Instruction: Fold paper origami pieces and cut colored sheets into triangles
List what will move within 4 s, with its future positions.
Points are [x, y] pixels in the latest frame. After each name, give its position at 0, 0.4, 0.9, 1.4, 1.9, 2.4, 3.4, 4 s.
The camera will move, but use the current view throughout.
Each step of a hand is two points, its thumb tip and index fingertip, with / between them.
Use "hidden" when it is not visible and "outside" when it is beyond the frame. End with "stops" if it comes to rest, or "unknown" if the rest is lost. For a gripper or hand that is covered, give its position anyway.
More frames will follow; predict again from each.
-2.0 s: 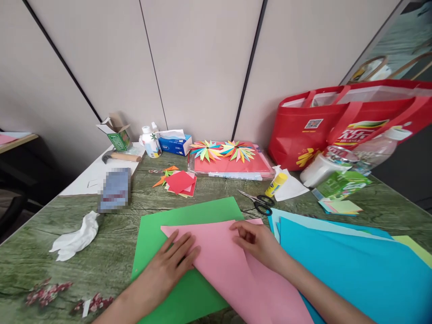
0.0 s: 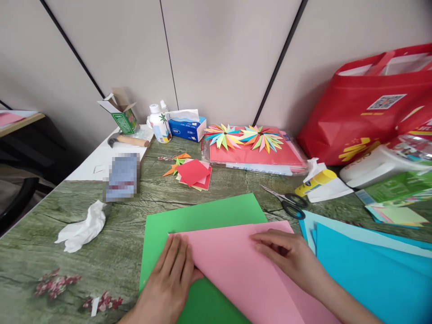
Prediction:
left hand: [193, 274]/[195, 250] [198, 274]/[196, 249] [194, 283]/[190, 251] [189, 279]/[189, 251] [183, 277]/[189, 251] stops

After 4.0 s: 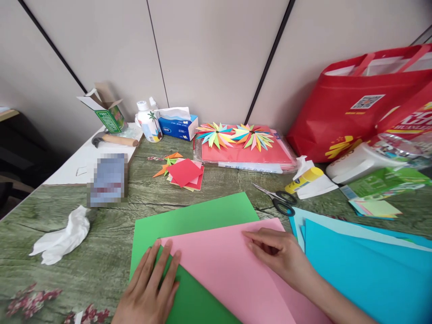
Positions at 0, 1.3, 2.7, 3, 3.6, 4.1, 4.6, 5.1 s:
pink paper sheet: [246, 271] [246, 273] [268, 292] [270, 296] [271, 296] [270, 296] [271, 296] [271, 300]
left hand: [176, 284]/[182, 256] [175, 281]/[180, 254] [194, 258]/[190, 237] [195, 260]/[194, 258] [239, 262]/[240, 249] [228, 276]/[231, 244] [210, 271]/[222, 245] [219, 300]/[223, 251]
right hand: [249, 243]/[240, 236] [249, 244]/[240, 239] [254, 267]/[250, 251] [257, 284]/[248, 252] [257, 284]/[245, 248] [257, 282]/[244, 242] [257, 278]/[245, 243] [258, 286]/[244, 244]

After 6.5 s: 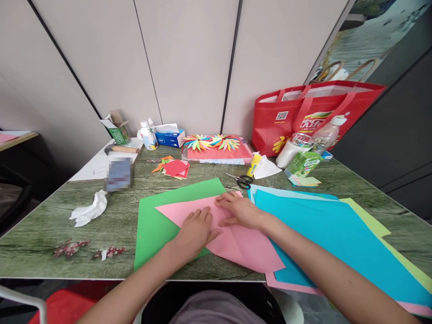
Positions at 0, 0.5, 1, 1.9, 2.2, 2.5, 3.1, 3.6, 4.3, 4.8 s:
pink paper sheet: [227, 229] [227, 233] [228, 232] [227, 231] [226, 231] [227, 230] [228, 231] [228, 231] [221, 225] [221, 216]
left hand: [219, 236]/[211, 217] [230, 264]/[215, 215] [231, 240]/[215, 215] [218, 245]/[205, 222] [187, 228]/[174, 212] [163, 219]/[149, 209] [164, 216]/[154, 210] [233, 320]/[244, 255] [140, 302]/[169, 234] [154, 256]/[162, 251]
right hand: [221, 226]/[214, 204] [220, 226]/[214, 205] [221, 225]/[215, 204] [221, 227]/[214, 205] [220, 227]/[214, 205] [220, 227]/[213, 205] [220, 227]/[213, 205] [221, 230]/[213, 204] [218, 267]/[213, 231] [235, 252]/[211, 234]

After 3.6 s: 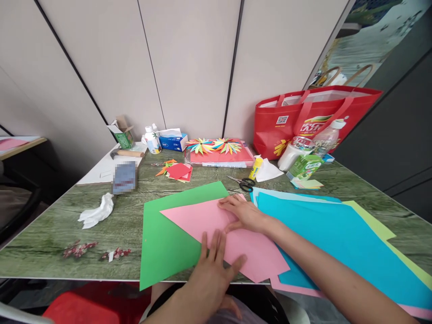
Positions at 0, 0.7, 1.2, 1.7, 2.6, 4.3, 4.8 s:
pink paper sheet: [232, 234] [224, 228] [224, 218] [215, 109] [208, 151] stops
green paper sheet: [184, 231] [185, 231] [184, 222] [191, 205] [193, 198] [197, 202] [224, 213]
left hand: [238, 323]/[247, 258] [146, 303]/[174, 236] [160, 256]/[168, 252] [151, 225]/[150, 231] [150, 201]/[147, 215] [152, 200]/[151, 209] [177, 219]/[173, 233]
right hand: [224, 233]/[217, 207] [222, 269]/[217, 233] [239, 254]/[215, 236] [241, 134]/[231, 123] unknown

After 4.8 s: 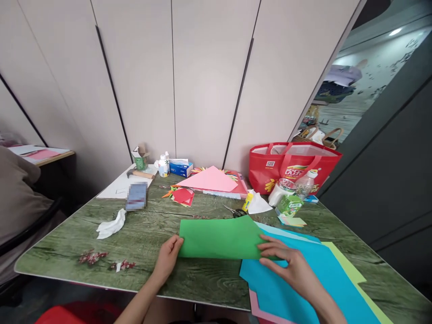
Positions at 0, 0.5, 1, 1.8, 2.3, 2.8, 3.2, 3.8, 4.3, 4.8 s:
green paper sheet: [219, 238] [224, 244] [229, 245] [227, 237] [223, 241] [225, 240] stops
left hand: [183, 238]/[177, 250] [194, 241]/[191, 250] [197, 243]/[197, 231] [201, 245]/[202, 230] [193, 242]/[197, 228] [198, 241]/[204, 229] [197, 238]/[202, 227] [198, 241]/[203, 229] [195, 239]/[201, 228] [194, 240]/[200, 228]
right hand: [261, 262]/[260, 262] [204, 253]/[208, 255] [206, 234]/[213, 239] [215, 225]/[220, 228] [218, 229]/[218, 230] [221, 228]/[222, 229] [224, 227]/[220, 222] [221, 225]/[218, 225] [225, 224]/[223, 224] [224, 225]/[224, 223]

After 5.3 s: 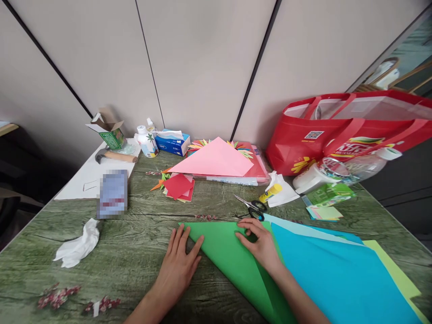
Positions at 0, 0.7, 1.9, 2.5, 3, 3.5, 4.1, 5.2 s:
left hand: [195, 253]/[204, 237] [196, 255]/[204, 238] [195, 256]/[205, 237] [195, 256]/[204, 237] [195, 256]/[204, 237] [194, 256]/[205, 239] [194, 256]/[205, 238] [184, 225]/[181, 224]

